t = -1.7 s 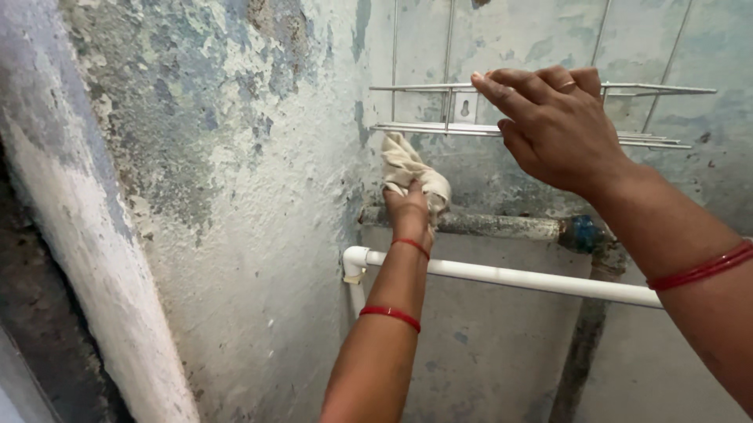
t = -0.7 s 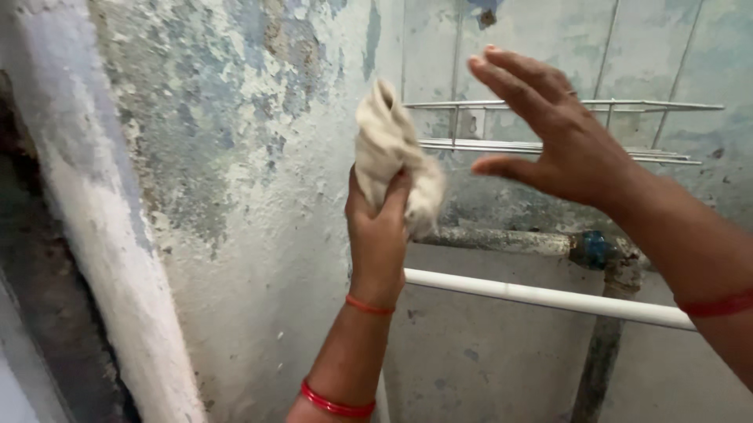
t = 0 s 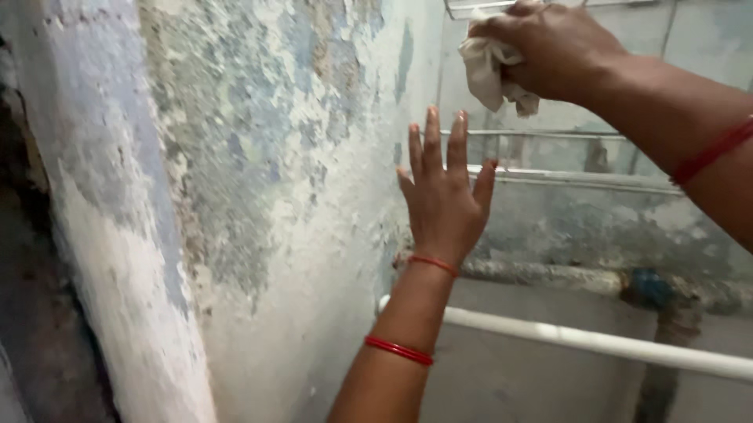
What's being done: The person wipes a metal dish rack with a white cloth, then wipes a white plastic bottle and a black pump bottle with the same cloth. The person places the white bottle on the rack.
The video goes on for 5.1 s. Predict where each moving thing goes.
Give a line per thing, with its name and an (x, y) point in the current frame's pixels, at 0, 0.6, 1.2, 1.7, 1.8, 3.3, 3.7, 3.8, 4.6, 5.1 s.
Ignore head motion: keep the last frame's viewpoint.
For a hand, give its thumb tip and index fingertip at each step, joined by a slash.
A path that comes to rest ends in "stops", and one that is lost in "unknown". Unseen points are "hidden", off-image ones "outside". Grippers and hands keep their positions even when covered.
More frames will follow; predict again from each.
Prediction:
white cloth: (494, 65) (490, 155) (470, 134) (487, 159) (487, 160) hidden hidden hidden outside outside
left hand: (495, 161)/(462, 113) (497, 170)/(461, 129) (493, 169)/(458, 124) (489, 167)/(457, 125) (487, 167)/(455, 126) (495, 165)/(460, 120) (585, 52)/outside (595, 29)/outside (590, 44)/outside (588, 52)/outside
right hand: (494, 61)/(472, 24) (457, 131)/(433, 122) (461, 133)/(438, 113) (456, 154)/(436, 145) (460, 156)/(443, 148) unknown

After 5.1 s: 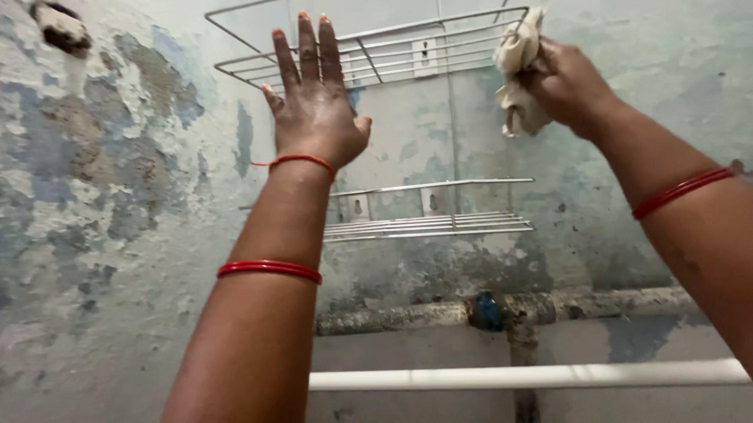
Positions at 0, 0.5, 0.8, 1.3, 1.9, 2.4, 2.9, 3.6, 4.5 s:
white cloth: (520, 73) (540, 205) (547, 203) (589, 180) (494, 183) (427, 247) (611, 400) outside (282, 385)
left hand: (368, 121)/(321, 18) (386, 128)/(335, 40) (393, 217)/(365, 165) (382, 232)/(344, 173) (384, 242)/(331, 178) (375, 241)/(346, 179) unknown
right hand: (517, 77)/(504, 66) (552, 213)/(541, 198) (563, 219)/(551, 183) (597, 195)/(590, 161) (526, 211)/(503, 168) (454, 257)/(423, 237) (624, 421)/(610, 369) outside (302, 410)/(257, 380)

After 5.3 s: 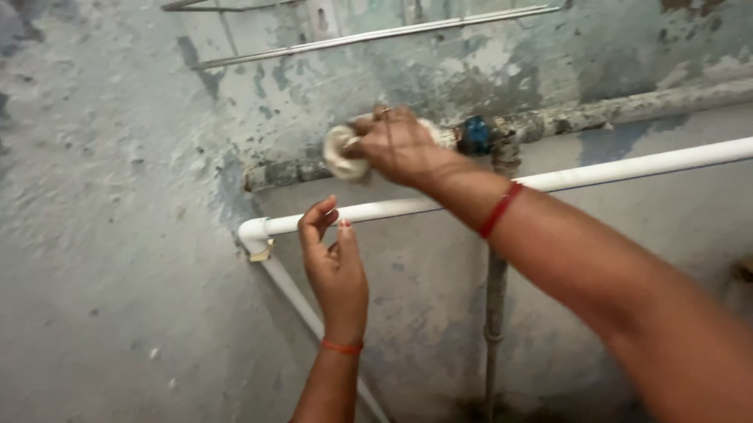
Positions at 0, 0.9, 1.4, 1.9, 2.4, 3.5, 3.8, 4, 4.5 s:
white cloth: (351, 153) (688, 240) (670, 373) outside outside outside outside outside outside
left hand: (344, 227)/(332, 202) (597, 271)/(553, 216) (630, 385)/(616, 361) outside/(569, 421) outside outside outside outside outside
right hand: (368, 156)/(345, 145) (717, 237)/(680, 199) (662, 351)/(640, 312) outside/(629, 420) outside outside outside outside outside

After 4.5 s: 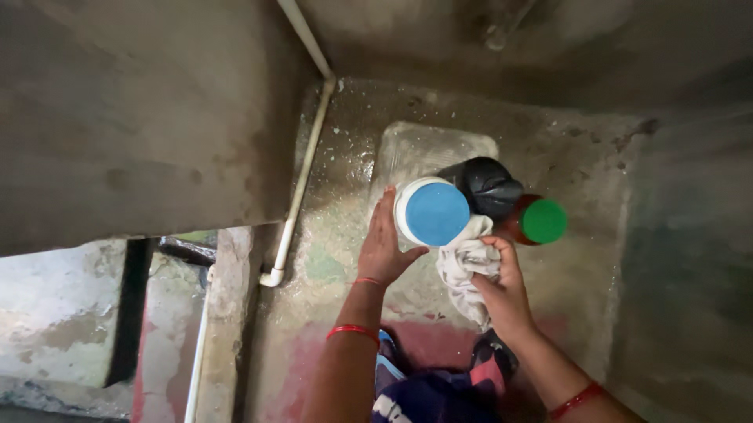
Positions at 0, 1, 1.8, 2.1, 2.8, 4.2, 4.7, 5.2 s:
white cloth: (468, 266) outside hidden hidden hidden hidden hidden hidden
white plastic bottle with blue lid: (431, 213) outside hidden hidden hidden hidden hidden hidden
left hand: (427, 252)/(391, 191) outside/(366, 283) unknown
right hand: (470, 276)/(478, 240) outside/(494, 354) unknown

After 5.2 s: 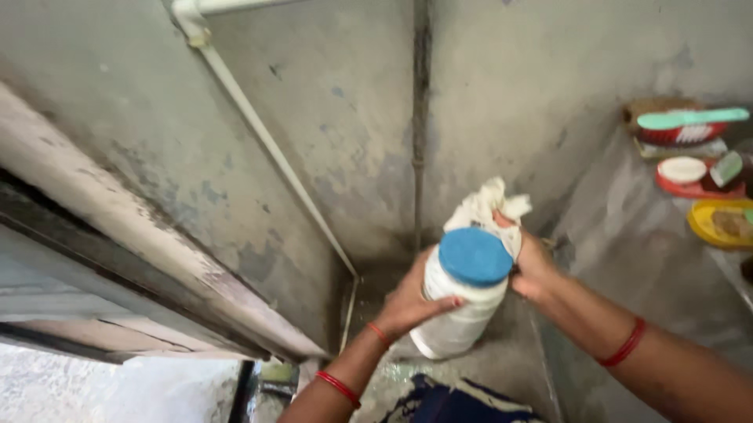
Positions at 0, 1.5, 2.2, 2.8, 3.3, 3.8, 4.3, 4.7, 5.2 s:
white cloth: (488, 211) (460, 237) (456, 233) (509, 258) (502, 255) (543, 285) (507, 184) outside outside
white plastic bottle with blue lid: (461, 294) (415, 278) (373, 205) (432, 226) (525, 337) (493, 302) (447, 117) outside outside
left hand: (462, 301)/(442, 244) (415, 291)/(374, 236) (331, 197)/(349, 165) (431, 251)/(382, 172) (518, 353)/(480, 262) (491, 328)/(439, 243) (483, 165)/(318, 65) outside unknown
right hand: (497, 211)/(472, 213) (455, 234)/(442, 212) (447, 279)/(442, 217) (495, 227)/(481, 229) (519, 266)/(483, 232) (520, 278)/(502, 265) (499, 193)/(472, 154) outside outside

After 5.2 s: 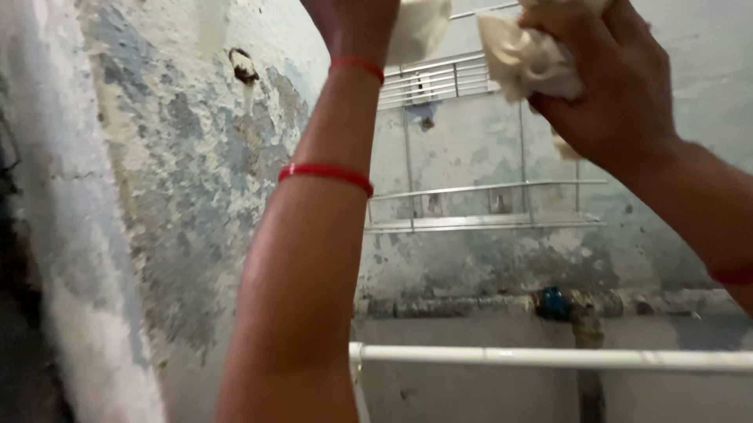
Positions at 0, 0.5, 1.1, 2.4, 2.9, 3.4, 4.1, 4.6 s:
white cloth: (527, 59) (476, 2) (474, 20) (478, 18) (617, 22) outside outside outside
white plastic bottle with blue lid: (438, 84) outside (387, 10) outside outside (562, 212) (550, 257) (581, 239)
right hand: (520, 83)/(545, 28) (475, 25)/outside (465, 51)/(472, 3) (480, 46)/(486, 1) (624, 6)/outside outside outside/(744, 388) outside/(732, 395)

